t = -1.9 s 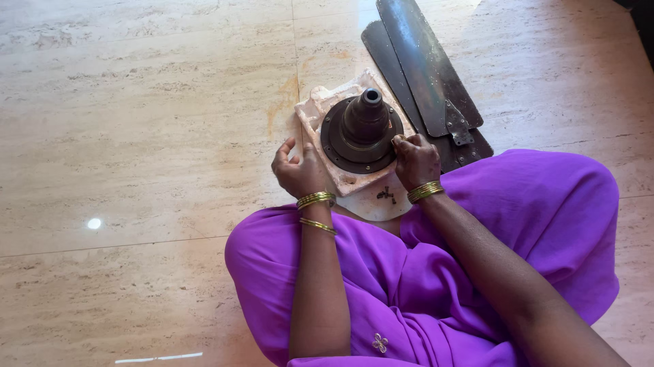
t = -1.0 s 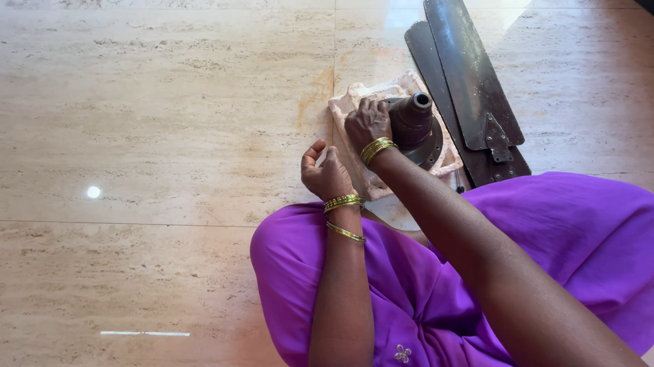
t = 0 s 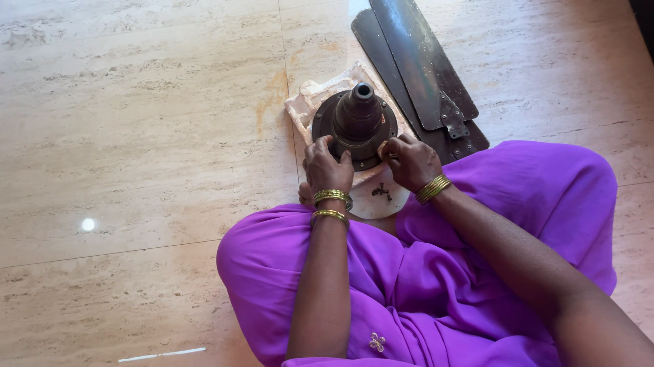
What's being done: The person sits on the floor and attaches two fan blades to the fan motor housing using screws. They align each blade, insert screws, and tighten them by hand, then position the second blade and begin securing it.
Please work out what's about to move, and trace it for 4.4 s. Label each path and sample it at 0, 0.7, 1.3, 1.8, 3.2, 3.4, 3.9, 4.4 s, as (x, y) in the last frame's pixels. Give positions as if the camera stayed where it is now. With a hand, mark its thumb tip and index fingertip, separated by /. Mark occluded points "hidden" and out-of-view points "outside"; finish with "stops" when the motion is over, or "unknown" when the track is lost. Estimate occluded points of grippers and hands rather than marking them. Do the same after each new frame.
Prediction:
small brown cloth: (384, 150) (396, 136) (380, 110) hidden (356, 157) (327, 149) hidden hidden
left hand: (348, 154)/(327, 137) (396, 127)/(347, 83) (376, 128)/(337, 93) (376, 143)/(332, 98) (291, 148)/(278, 136) (291, 148)/(279, 138) (292, 150)/(279, 139) (295, 149)/(285, 139)
right hand: (387, 156)/(386, 152) (396, 143)/(399, 133) (384, 103)/(380, 97) (363, 100)/(350, 95) (358, 178)/(352, 172) (333, 172)/(324, 154) (322, 106)/(326, 113) (313, 132)/(318, 135)

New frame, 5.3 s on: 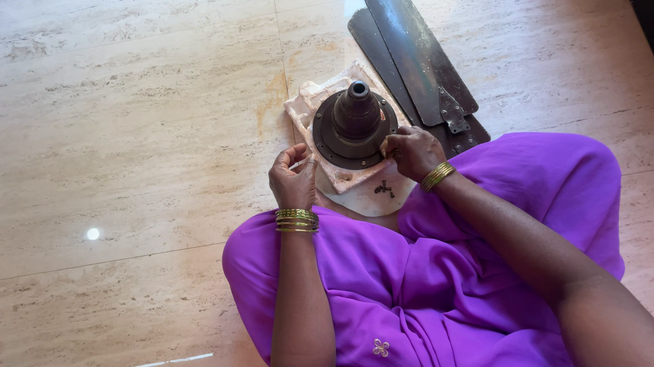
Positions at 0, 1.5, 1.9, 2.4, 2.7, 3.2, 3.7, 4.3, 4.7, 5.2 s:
small brown cloth: (385, 147) (387, 107) (391, 128) (368, 161) (368, 159) (437, 122) (436, 119) hidden hidden hidden
left hand: (316, 157)/(303, 147) (331, 155)/(318, 145) (333, 155)/(319, 146) (334, 156)/(321, 147) (332, 158)/(320, 149) (334, 160)/(323, 150) (336, 161)/(324, 152) (340, 166)/(327, 156) stops
right hand: (391, 155)/(386, 151) (392, 115)/(383, 111) (399, 139)/(388, 128) (377, 178)/(366, 160) (374, 170)/(365, 165) (433, 121)/(427, 113) (445, 118)/(428, 119) (456, 104)/(445, 111) (468, 113)/(468, 106) (458, 128)/(454, 131)

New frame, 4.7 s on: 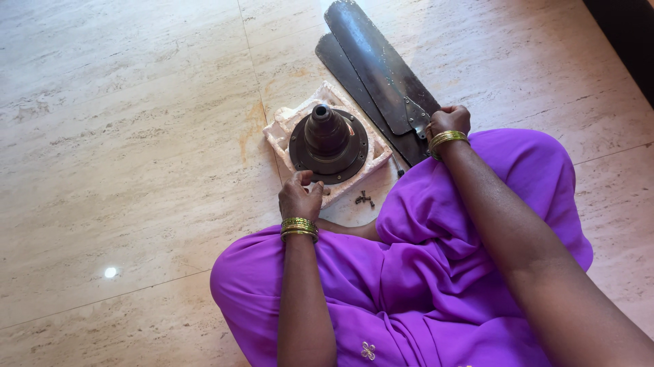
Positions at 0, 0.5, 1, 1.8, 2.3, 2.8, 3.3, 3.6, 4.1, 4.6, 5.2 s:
dark brown fan blade with metal bracket: (382, 67) (385, 68) (383, 67) (380, 66) (377, 67) (377, 70) (376, 69) (376, 66) (370, 45) (291, 52) (232, 155)
left hand: (321, 184)/(309, 174) (322, 184)/(310, 175) (323, 185)/(311, 175) (329, 189)/(316, 176) (339, 204)/(328, 184) (339, 203)/(329, 183) (339, 202)/(330, 182) (339, 203)/(329, 183) (337, 198)/(327, 182) (319, 165)/(304, 155) (271, 166)/(268, 166)
right hand: (438, 117)/(438, 110) (431, 131)/(427, 135) (426, 125)/(429, 122) (424, 120)/(427, 121) (413, 123)/(418, 128) (398, 123)/(409, 130) (399, 119)/(405, 127) (399, 118)/(406, 126) (401, 118)/(402, 125) (390, 149)/(410, 147) (355, 193)/(364, 194)

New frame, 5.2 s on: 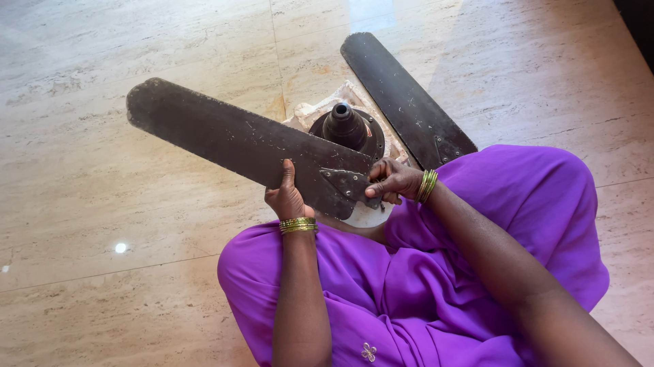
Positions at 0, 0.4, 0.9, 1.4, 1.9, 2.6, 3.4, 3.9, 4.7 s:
dark brown fan blade with metal bracket: (250, 145) (219, 182) (177, 202) (152, 205) (158, 202) (155, 201) (152, 202) (159, 201) (165, 198)
left hand: (288, 158)/(285, 159) (250, 171)/(257, 181) (247, 177)/(251, 190) (249, 179)/(250, 191) (252, 179)/(253, 189) (253, 180)/(252, 184) (253, 180)/(251, 187) (254, 181)/(252, 187) (259, 180)/(259, 183)
right hand: (369, 192)/(378, 194) (375, 172)/(371, 167) (396, 191)/(384, 192) (385, 188)/(383, 188) (380, 185)/(380, 184) (377, 185)/(378, 183) (376, 187)/(377, 188) (383, 192)/(379, 191) (382, 194)/(378, 189)

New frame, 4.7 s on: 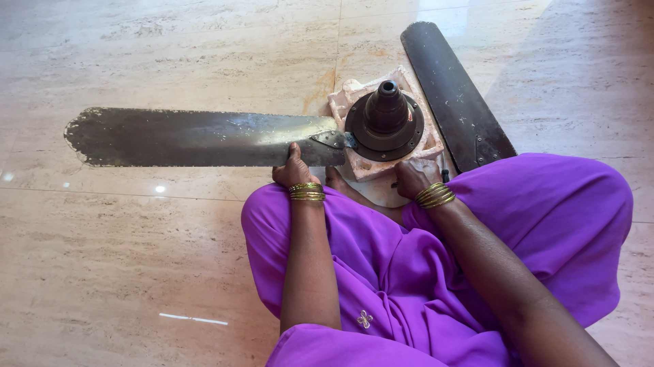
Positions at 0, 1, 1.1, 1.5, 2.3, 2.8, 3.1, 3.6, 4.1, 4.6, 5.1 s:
dark brown fan blade with metal bracket: (209, 139) (215, 156) (218, 157) (223, 161) (219, 163) (225, 164) (222, 160) (211, 158) (214, 162) (225, 161) (243, 169)
left hand: (293, 143)/(293, 146) (305, 151)/(299, 152) (304, 151)/(300, 154) (299, 153)/(298, 159) (300, 153)/(299, 155) (300, 154)/(299, 158) (301, 154)/(298, 158) (301, 159)/(297, 165) (300, 161)/(298, 161) stops
right hand: (406, 182)/(403, 177) (396, 172)/(393, 166) (398, 174)/(395, 165) (405, 168)/(400, 166) (389, 186)/(385, 181) (392, 187)/(388, 182) (389, 184)/(386, 183) (384, 184)/(380, 179) (382, 171)/(381, 168) (346, 157)/(357, 170) (343, 160)/(350, 167)

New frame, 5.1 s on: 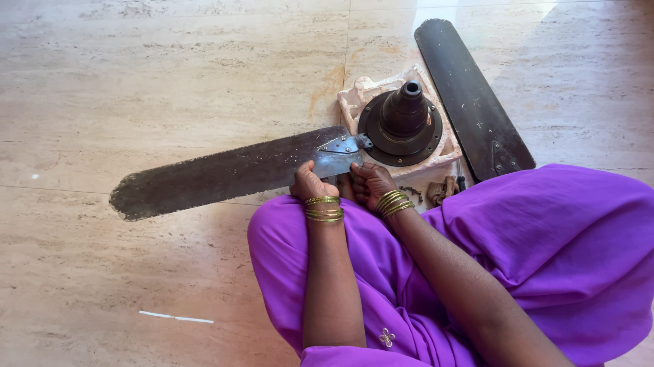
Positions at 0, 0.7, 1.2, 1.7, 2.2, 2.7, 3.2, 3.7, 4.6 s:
dark brown fan blade with metal bracket: (243, 171) (252, 178) (249, 188) (261, 195) (246, 194) (251, 192) (244, 194) (243, 195) (241, 184)
left hand: (309, 159)/(308, 163) (338, 169)/(339, 164) (344, 186)/(323, 125) (332, 209)/(325, 139) (327, 204)/(324, 136) (320, 199)/(327, 134) (312, 187)/(327, 135) (311, 170)/(326, 133) (303, 172)/(326, 131)
right hand: (353, 163)/(361, 171) (363, 163)/(369, 170) (361, 167)/(367, 175) (361, 172)/(370, 180) (363, 175)/(366, 179) (379, 186)/(375, 182) (380, 190)/(376, 182) (385, 191)/(382, 183) (377, 189)/(377, 182)

